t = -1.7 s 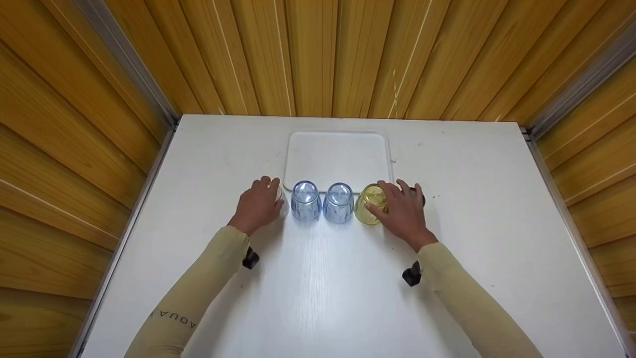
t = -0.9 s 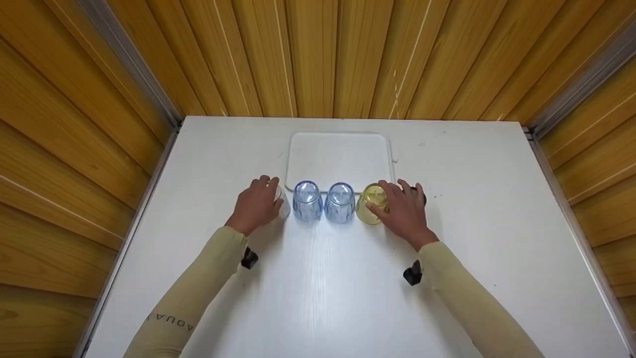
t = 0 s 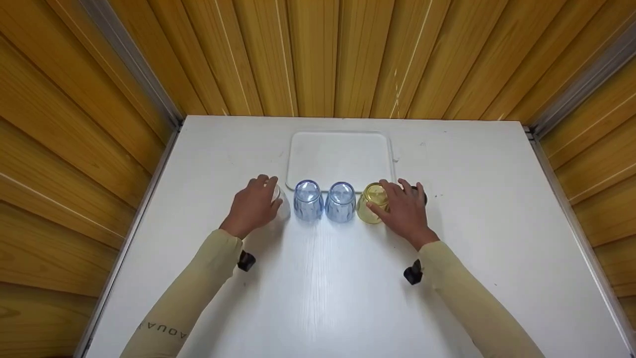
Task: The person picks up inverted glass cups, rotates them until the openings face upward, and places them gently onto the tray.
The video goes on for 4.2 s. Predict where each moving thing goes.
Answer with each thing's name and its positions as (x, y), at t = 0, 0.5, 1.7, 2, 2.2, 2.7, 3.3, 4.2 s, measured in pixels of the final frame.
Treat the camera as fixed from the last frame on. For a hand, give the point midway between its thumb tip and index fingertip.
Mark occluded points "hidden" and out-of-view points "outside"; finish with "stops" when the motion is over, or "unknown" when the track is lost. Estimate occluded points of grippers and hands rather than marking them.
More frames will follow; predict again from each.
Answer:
clear glass cup: (276, 201) (275, 198) (271, 184) (270, 180) (269, 178) (269, 176) (269, 175) (276, 174)
left hand: (284, 192) (283, 190) (278, 175) (276, 172) (274, 170) (273, 168) stops

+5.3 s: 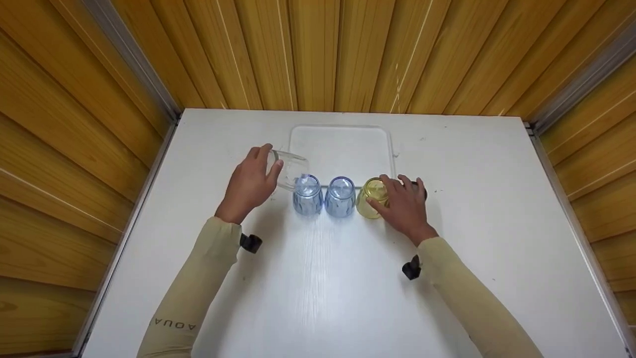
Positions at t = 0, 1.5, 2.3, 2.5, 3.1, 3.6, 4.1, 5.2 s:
clear glass cup: (288, 169) (300, 170) (309, 170) (311, 171) (318, 172) (324, 173) (330, 176) (339, 181)
left hand: (282, 157) (290, 158) (300, 159) (300, 159) (309, 161) (313, 163) (318, 166) (328, 169)
right hand: (379, 191) (380, 191) (376, 187) (375, 186) (371, 186) (363, 191) (359, 190) (356, 192)

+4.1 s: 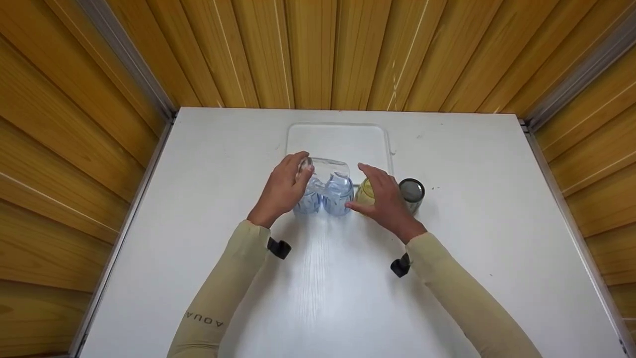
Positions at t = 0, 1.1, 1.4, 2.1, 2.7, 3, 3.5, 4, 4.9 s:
clear glass cup: (328, 174) (337, 179) (338, 180) (345, 179) (348, 174) (350, 172) (355, 169) (361, 165) (372, 156)
left hand: (316, 163) (326, 167) (327, 166) (325, 165) (322, 176) (320, 180) (319, 183) (320, 188) (320, 191)
right hand: (357, 188) (354, 189) (355, 189) (364, 185) (367, 182) (368, 181) (373, 178) (378, 172) (385, 159)

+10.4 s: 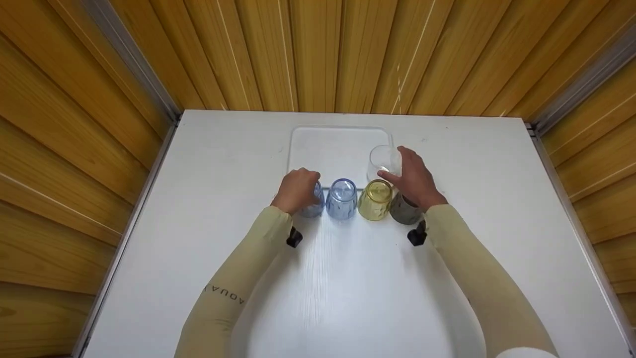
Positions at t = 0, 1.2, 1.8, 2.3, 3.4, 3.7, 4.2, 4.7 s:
right hand: (394, 163) (400, 176) (404, 186) (401, 197) (408, 204) (410, 204) (413, 204) (415, 204)

